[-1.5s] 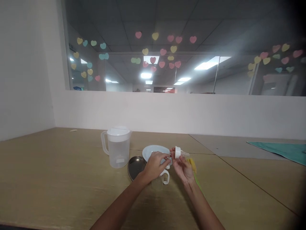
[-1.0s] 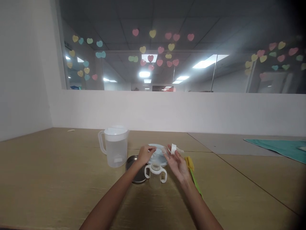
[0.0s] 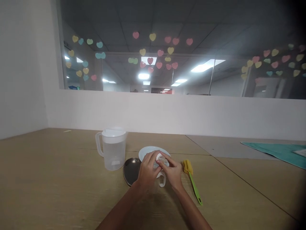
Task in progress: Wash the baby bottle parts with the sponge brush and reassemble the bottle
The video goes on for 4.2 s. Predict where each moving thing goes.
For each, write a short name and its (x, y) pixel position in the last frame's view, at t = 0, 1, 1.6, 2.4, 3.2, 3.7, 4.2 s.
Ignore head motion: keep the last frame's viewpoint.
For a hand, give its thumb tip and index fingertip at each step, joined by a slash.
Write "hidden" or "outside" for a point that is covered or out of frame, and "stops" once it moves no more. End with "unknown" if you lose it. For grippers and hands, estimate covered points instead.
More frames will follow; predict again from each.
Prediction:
translucent plastic pitcher: (114, 149) (114, 149) (114, 149) (118, 143) (136, 147) (128, 143) (117, 143)
baby bottle with white handles: (157, 181) (157, 181) (157, 181) (156, 173) (157, 172) (158, 172) (159, 176)
white screw collar ring: (159, 157) (143, 151) (142, 161) hidden hidden hidden hidden
clear silicone nipple: (163, 160) (170, 153) (163, 160) hidden hidden hidden hidden
left hand: (162, 163)/(161, 151) (145, 154)/(142, 145) (147, 159)/(146, 158) (126, 150)/(108, 145) (135, 160)/(122, 145) (132, 154)/(113, 144) (125, 150)/(106, 147)
right hand: (158, 159)/(160, 152) (168, 152)/(162, 151) (163, 157)/(162, 158) (161, 163)/(160, 169) (164, 163)/(162, 168) (163, 163)/(163, 167) (171, 159)/(170, 163)

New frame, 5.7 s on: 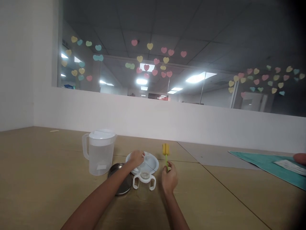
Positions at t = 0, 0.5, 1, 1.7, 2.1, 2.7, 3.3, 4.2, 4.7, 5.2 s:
yellow sponge brush with green handle: (166, 158) (148, 152) (153, 159) (148, 163) (148, 162) (146, 154) (140, 161) (152, 162) (154, 161) (154, 159)
bottle straw with white weight: (145, 159) (132, 148) (121, 178) hidden hidden hidden (117, 183) stops
clear bottle cap: hidden hidden (138, 162) (138, 162) (134, 163) (128, 157) (125, 159) (124, 169) hidden hidden
left hand: (143, 156)/(145, 155) (130, 149)/(132, 147) (121, 162)/(124, 164) (125, 164)/(127, 164) (137, 163)/(138, 167) (130, 160)/(129, 150) (128, 163)/(125, 147) (123, 172)/(125, 161) (130, 161)/(135, 158) (138, 164)/(141, 164)
right hand: (168, 165)/(168, 161) (158, 164)/(154, 159) (162, 165)/(157, 163) (159, 169)/(154, 169) (159, 168)/(154, 168) (158, 162)/(154, 159) (158, 164)/(151, 162) (164, 165)/(160, 164) (165, 165)/(160, 163) (167, 165)/(162, 163)

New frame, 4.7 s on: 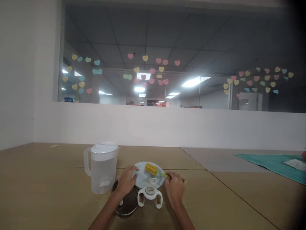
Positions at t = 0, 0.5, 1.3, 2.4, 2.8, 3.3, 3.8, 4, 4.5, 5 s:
clear silicone nipple: (152, 181) (152, 181) (139, 173) (127, 184) (127, 184) (120, 180) stops
yellow sponge brush with green handle: (158, 172) (158, 171) (155, 173) (158, 179) (153, 181) (152, 180) (152, 179) (151, 180) (151, 178) (152, 177)
left hand: (133, 175)/(138, 170) (142, 177)/(145, 177) (139, 169)/(133, 160) (127, 185)/(133, 182) (127, 190)/(133, 185) (139, 188)/(144, 180) (137, 189)/(143, 184) (138, 189)/(143, 182) (140, 187)/(144, 176) (140, 185)/(140, 180)
right hand: (171, 176)/(165, 174) (173, 176)/(167, 174) (169, 178)/(163, 175) (168, 178)/(164, 180) (168, 179)/(163, 180) stops

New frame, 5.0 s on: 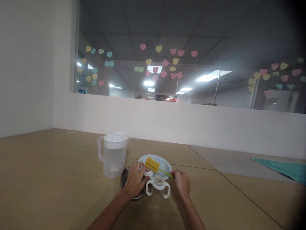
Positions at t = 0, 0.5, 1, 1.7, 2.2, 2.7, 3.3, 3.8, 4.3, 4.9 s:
baby bottle with white handles: (158, 189) (158, 189) (158, 189) (157, 187) (143, 169) (141, 163) (161, 192) (158, 193) stops
white screw collar ring: (148, 172) (143, 170) (137, 181) (134, 184) stops
clear silicone nipple: (129, 169) (129, 169) (129, 169) (129, 169) (129, 169) (129, 169) (129, 169) (129, 169) (129, 170) (134, 150)
yellow sponge brush with green handle: (160, 170) (161, 167) (161, 167) (172, 166) (166, 172) (184, 163) (174, 182) (166, 169) stops
thin wire straw brush: hidden hidden hidden hidden hidden (157, 171) (157, 171) (157, 171) (157, 171) (151, 161)
left hand: (148, 175)/(148, 172) (143, 174)/(143, 164) (135, 185)/(138, 178) (161, 190)/(158, 172) (150, 173)/(157, 164) (146, 163)/(146, 153) (162, 198)/(158, 172) (131, 165)/(132, 165) (130, 172)/(129, 175) (133, 153)/(133, 151)
right hand: (176, 174)/(170, 173) (179, 172)/(174, 170) (178, 172)/(173, 171) (187, 171)/(183, 170) (183, 173)/(181, 177) (196, 176)/(193, 174) (174, 183)/(173, 181) (171, 170)/(169, 172) (169, 173)/(168, 173) (161, 156)/(163, 160)

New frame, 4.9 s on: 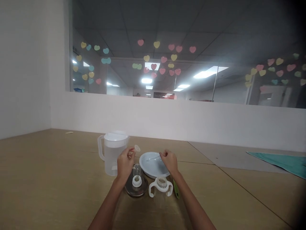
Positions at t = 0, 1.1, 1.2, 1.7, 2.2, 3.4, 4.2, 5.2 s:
clear silicone nipple: (136, 149) (148, 165) (149, 165) (148, 169) (147, 164) (144, 165) (141, 162) (148, 161)
thin wire straw brush: (154, 158) (150, 160) (150, 159) (148, 166) (147, 159) hidden hidden (147, 157)
left hand: (134, 152)/(135, 149) (151, 166)/(152, 165) (151, 165)/(152, 165) (151, 167)/(153, 167) (150, 165)/(151, 165) (149, 163)/(150, 164) (148, 161)/(149, 158) (147, 163)/(150, 167)
right hand: (162, 153)/(165, 157) (145, 145)/(148, 152) (147, 144)/(149, 151) (144, 146)/(147, 153) (147, 143)/(150, 151) (141, 152)/(141, 152) (140, 152)/(138, 151) (152, 141)/(153, 148)

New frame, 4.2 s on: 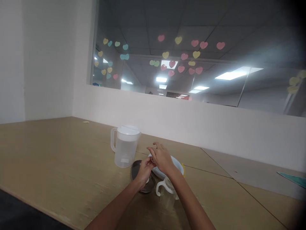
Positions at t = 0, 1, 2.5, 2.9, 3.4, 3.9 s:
white screw collar ring: (147, 181) (147, 181) (147, 181) (148, 175) (146, 166) (149, 166)
clear silicone nipple: (152, 160) (158, 160) (164, 167) (159, 165) (167, 151) (168, 153)
left hand: (158, 161)/(160, 158) (157, 162)/(159, 167) (146, 165)/(147, 167) (146, 174)/(149, 173) (142, 162)/(141, 158) (144, 163)/(144, 157)
right hand: (151, 150)/(148, 149) (166, 140)/(166, 148) (168, 169)/(166, 169) (164, 166)/(163, 168) (169, 155)/(171, 159) (170, 157)/(171, 161)

